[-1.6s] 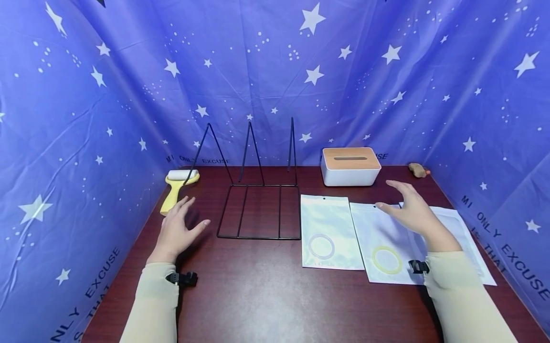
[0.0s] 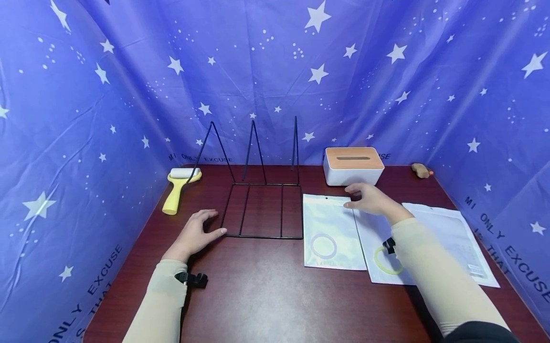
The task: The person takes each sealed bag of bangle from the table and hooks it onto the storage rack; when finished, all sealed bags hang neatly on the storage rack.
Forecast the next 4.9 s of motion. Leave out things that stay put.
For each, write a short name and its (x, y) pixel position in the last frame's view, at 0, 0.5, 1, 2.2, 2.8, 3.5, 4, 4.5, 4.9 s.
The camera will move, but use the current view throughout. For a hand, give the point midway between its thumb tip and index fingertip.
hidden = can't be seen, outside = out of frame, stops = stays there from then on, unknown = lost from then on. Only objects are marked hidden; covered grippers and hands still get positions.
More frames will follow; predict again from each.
sealed bag with purple bangle: (333, 232) (333, 232) (332, 232) (330, 226) (332, 220) (332, 210) (338, 210) (326, 209) (317, 206)
right hand: (350, 197) (346, 200) (345, 203) (346, 192) (352, 185) (362, 185) (365, 184) (357, 182) (349, 181)

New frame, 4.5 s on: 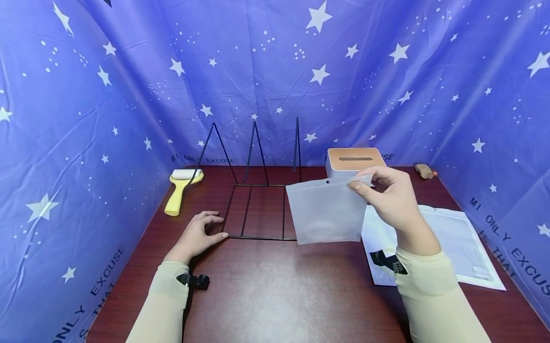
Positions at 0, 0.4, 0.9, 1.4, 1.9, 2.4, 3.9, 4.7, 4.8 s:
sealed bag with purple bangle: (327, 211) (318, 208) (308, 207) (295, 206) (287, 210) (276, 212) (227, 208) (213, 208) (212, 208)
left hand: (228, 228) (234, 223) (244, 224) (260, 229) (267, 237) (254, 232) (208, 223) (194, 221) (193, 221)
right hand: (358, 183) (350, 182) (338, 181) (325, 180) (317, 187) (308, 194) (256, 192) (242, 192) (242, 192)

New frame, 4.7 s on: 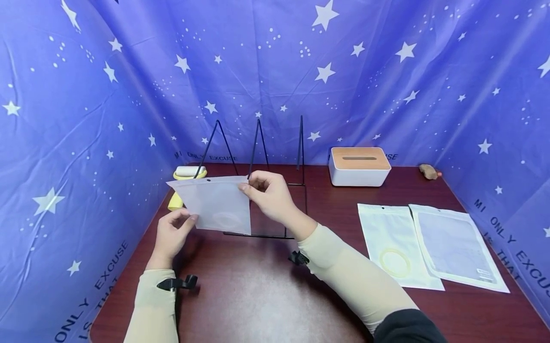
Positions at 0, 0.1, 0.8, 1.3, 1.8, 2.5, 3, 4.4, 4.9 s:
sealed bag with purple bangle: (217, 205) (216, 205) (205, 205) (203, 203) (207, 199) (210, 191) (213, 179) (220, 160) (220, 160)
left hand: (197, 218) (196, 218) (187, 219) (185, 219) (187, 214) (191, 204) (195, 194) (201, 174) (204, 172)
right hand: (246, 189) (246, 190) (230, 188) (228, 185) (233, 183) (236, 175) (238, 164) (242, 143) (243, 142)

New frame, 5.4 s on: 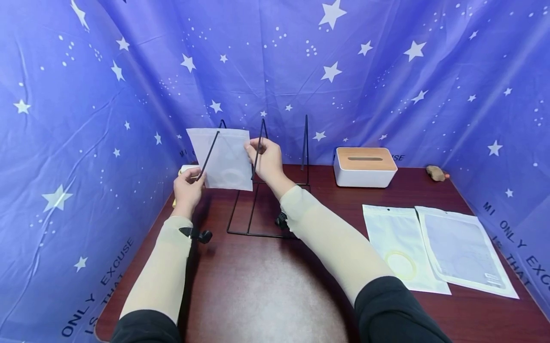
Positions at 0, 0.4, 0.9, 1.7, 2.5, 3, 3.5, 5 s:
left hand: (206, 171) (205, 172) (200, 178) (214, 200) (227, 213) (231, 220) (232, 221) (234, 228)
right hand: (248, 143) (251, 146) (258, 157) (285, 183) (327, 184) (357, 173) (386, 167) (411, 188)

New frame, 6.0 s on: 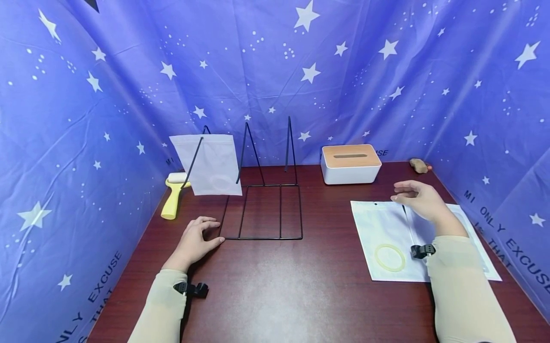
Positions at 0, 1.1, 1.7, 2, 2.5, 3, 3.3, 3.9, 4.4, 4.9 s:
sealed bag with yellow bangle: (387, 239) (387, 239) (386, 239) (386, 239) (386, 239) (384, 235) (380, 228) (369, 219) (364, 197) hidden
right hand: (399, 192) (398, 203) (398, 202) (398, 201) (400, 202) (400, 194) (400, 186) (401, 176) (407, 170) (414, 164)

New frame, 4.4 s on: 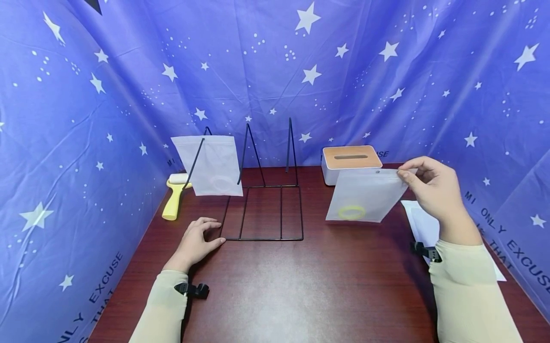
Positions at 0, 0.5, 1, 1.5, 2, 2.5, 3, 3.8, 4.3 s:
sealed bag with yellow bangle: (366, 194) (372, 199) (365, 193) (357, 195) (338, 200) (323, 202) (311, 204) (291, 212) (278, 215)
left hand: (225, 233) (225, 233) (225, 233) (225, 233) (225, 233) (225, 233) (227, 229) (247, 230) (253, 238)
right hand: (408, 171) (415, 165) (410, 164) (402, 163) (381, 166) (365, 168) (350, 170) (326, 177) (308, 182)

